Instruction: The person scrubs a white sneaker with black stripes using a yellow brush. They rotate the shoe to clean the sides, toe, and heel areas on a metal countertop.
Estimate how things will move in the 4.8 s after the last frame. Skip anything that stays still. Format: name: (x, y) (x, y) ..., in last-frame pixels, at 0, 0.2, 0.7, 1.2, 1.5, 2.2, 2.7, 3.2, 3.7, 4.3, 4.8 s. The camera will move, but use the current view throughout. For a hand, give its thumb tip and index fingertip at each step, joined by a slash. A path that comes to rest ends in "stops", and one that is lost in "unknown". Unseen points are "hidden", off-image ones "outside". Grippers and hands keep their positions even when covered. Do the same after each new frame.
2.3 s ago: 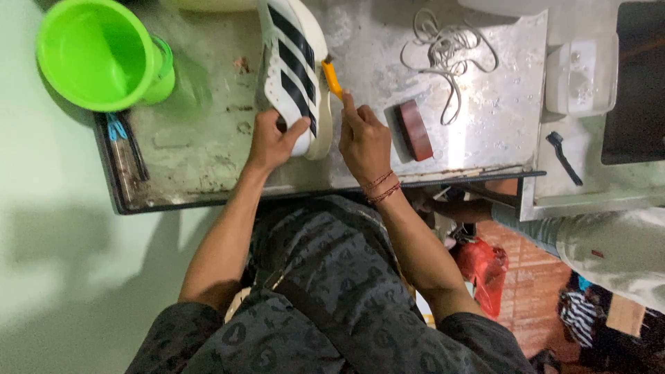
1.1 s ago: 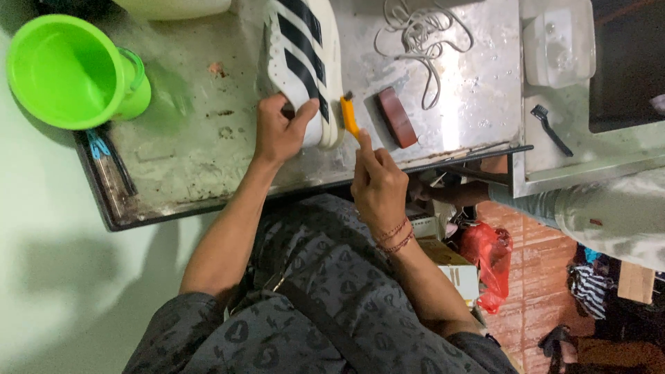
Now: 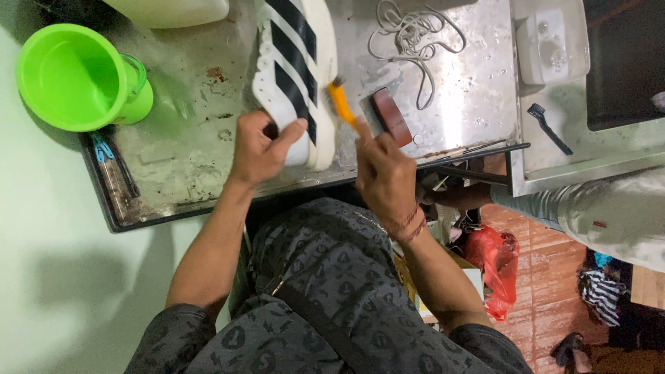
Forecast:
white sneaker with black stripes: (294, 73) (282, 67) (262, 73) (264, 79) (281, 89) (275, 105) (285, 100) (267, 95) (255, 95) (238, 93) (253, 95)
yellow scrub brush: (342, 104) (328, 131) (312, 77) (314, 63) (315, 58) (345, 111) (334, 100) (303, 67) (289, 70) (288, 104) (291, 65)
left hand: (299, 119)/(298, 137) (287, 120)/(280, 145) (274, 124)/(270, 148) (272, 133)/(264, 159) (285, 144)/(263, 164) (296, 112)/(273, 114) (286, 125)/(290, 89) (275, 116)/(263, 74) (260, 112)/(249, 71) (237, 108)/(230, 73) (265, 113)/(250, 84)
right hand: (362, 143)/(355, 124) (350, 165)/(342, 146) (337, 113)/(327, 96) (338, 105)/(329, 83) (334, 95)/(327, 73) (351, 139)/(352, 120) (339, 126)/(340, 108) (312, 105)/(311, 83) (305, 111)/(298, 88) (309, 142)/(298, 117) (309, 108)/(301, 82)

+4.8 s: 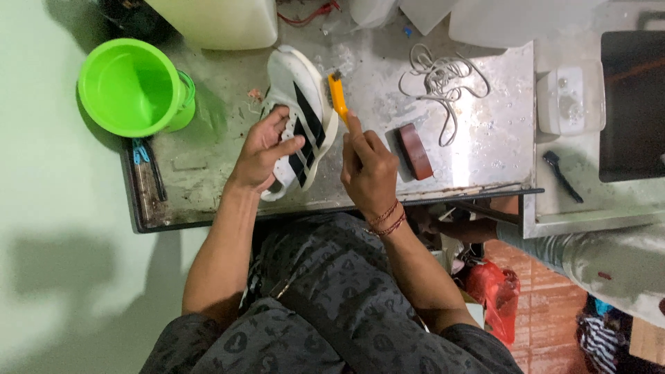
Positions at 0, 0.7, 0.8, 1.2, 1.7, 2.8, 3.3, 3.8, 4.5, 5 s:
white sneaker with black stripes: (300, 121) (307, 118) (308, 119) (305, 118) (288, 116) (297, 103) (306, 109) (300, 105) (319, 107) (328, 112)
yellow scrub brush: (339, 98) (345, 123) (344, 117) (339, 101) (334, 132) (343, 125) (344, 104) (337, 112) (359, 112) (362, 82)
left hand: (309, 139)/(298, 111) (311, 114)/(302, 122) (312, 115)/(304, 124) (311, 110)/(303, 120) (299, 102)/(291, 112) (305, 108)/(286, 117) (312, 108)/(288, 123) (301, 106)/(282, 117) (325, 115)/(306, 134) (339, 119)/(317, 138)
right hand: (349, 138)/(346, 114) (353, 164)/(352, 140) (353, 156)/(352, 134) (347, 144)/(346, 120) (345, 167)/(343, 146) (361, 159)/(355, 139) (359, 142)/(354, 119) (356, 151)/(350, 126) (370, 156)/(368, 134) (375, 131)/(374, 107)

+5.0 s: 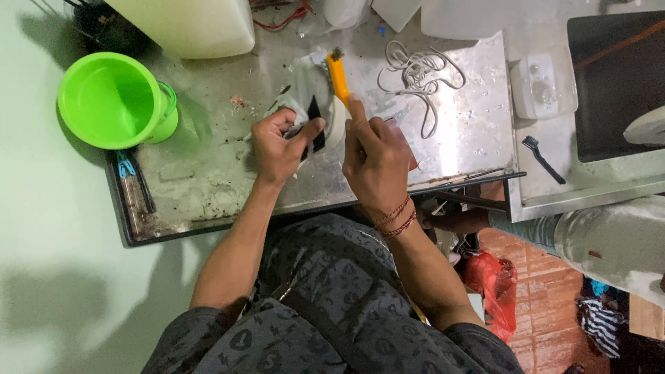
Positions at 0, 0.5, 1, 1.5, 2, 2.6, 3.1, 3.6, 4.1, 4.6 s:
white sneaker with black stripes: (310, 112) (305, 109) (308, 109) (289, 105) (288, 100) (287, 100) (287, 101) (276, 106) (262, 124) (274, 118)
yellow scrub brush: (338, 78) (345, 101) (345, 92) (326, 111) (316, 93) (316, 91) (326, 72) (512, 110) (531, 89) (553, 102)
left hand: (321, 118)/(301, 138) (318, 121)/(299, 141) (316, 122)/(295, 141) (299, 106)/(285, 135) (297, 97)/(286, 127) (300, 95)/(288, 123) (314, 97)/(298, 124) (275, 111)/(271, 110) (258, 132)/(252, 124) (261, 110)/(260, 104)
right hand: (355, 125)/(351, 101) (363, 143)/(353, 122) (369, 129)/(358, 127) (339, 151)/(335, 128) (332, 134)/(326, 110) (330, 134)/(324, 111) (339, 118)/(334, 92) (516, 132)/(515, 125) (536, 102)/(529, 108) (554, 115)/(555, 114)

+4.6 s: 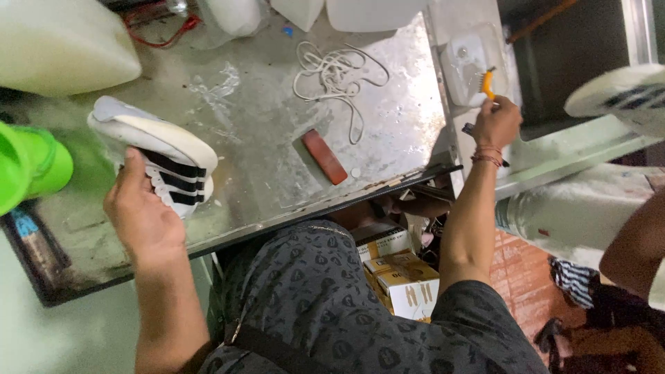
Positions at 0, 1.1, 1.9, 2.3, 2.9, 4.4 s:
white sneaker with black stripes: (158, 156) (143, 126) (128, 145) (124, 148) (134, 152) (133, 157)
yellow scrub brush: (487, 84) (311, 125) (180, 123) (183, 121) (192, 126) (193, 140)
left hand: (134, 154)/(140, 141) (146, 125)/(151, 145) (161, 128)/(153, 153) (157, 117)/(153, 155) (171, 121)/(161, 156) (173, 131)/(158, 167)
right hand: (489, 99)/(491, 96) (320, 151)/(319, 138) (213, 160)/(188, 141) (216, 162)/(193, 138) (221, 166)/(201, 143) (222, 180)/(201, 157)

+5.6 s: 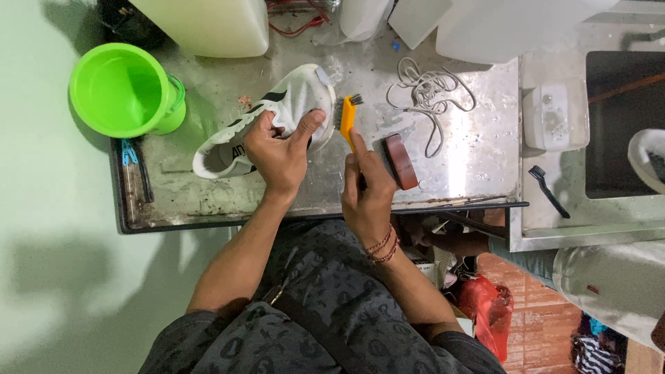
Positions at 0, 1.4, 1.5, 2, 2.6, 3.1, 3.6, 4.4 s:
white sneaker with black stripes: (270, 121) (262, 125) (259, 126) (264, 126) (262, 136) (259, 135) (265, 136) (266, 129)
yellow scrub brush: (347, 118) (342, 111) (341, 117) (343, 120) (342, 131) (336, 132) (339, 113) (337, 142)
left hand: (321, 110)/(290, 135) (311, 114)/(280, 140) (310, 118)/(280, 139) (313, 122)/(280, 142) (312, 134)/(280, 152) (308, 130)/(274, 152) (313, 131)/(280, 149) (298, 125)/(276, 144)
right hand: (353, 158)/(353, 132) (350, 153)/(347, 127) (350, 155)/(346, 131) (353, 160)/(349, 132) (353, 169)/(348, 143) (347, 169)/(342, 145) (349, 152)/(345, 125) (350, 184)/(342, 156)

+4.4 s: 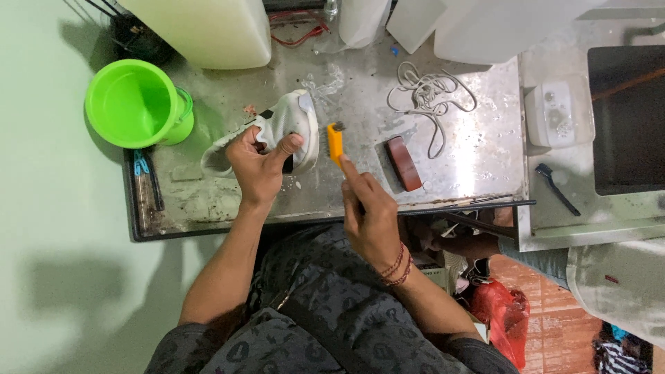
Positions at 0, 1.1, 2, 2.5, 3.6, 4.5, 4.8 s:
white sneaker with black stripes: (267, 135) (263, 138) (275, 127) (277, 128) (282, 134) (277, 138) (270, 134)
yellow scrub brush: (336, 144) (342, 115) (342, 135) (349, 130) (354, 123) (344, 131) (338, 135)
left hand: (299, 131)/(277, 150) (315, 138)/(282, 156) (314, 144)/(285, 148) (323, 148)/(293, 156) (331, 156)/(307, 167) (319, 160)/(298, 168) (308, 157)/(295, 150)
right hand: (350, 186)/(340, 158) (353, 152)/(347, 127) (356, 169)/(348, 150) (360, 164)/(353, 143) (364, 154)/(359, 133) (359, 165)/(351, 141) (355, 167)/(345, 144)

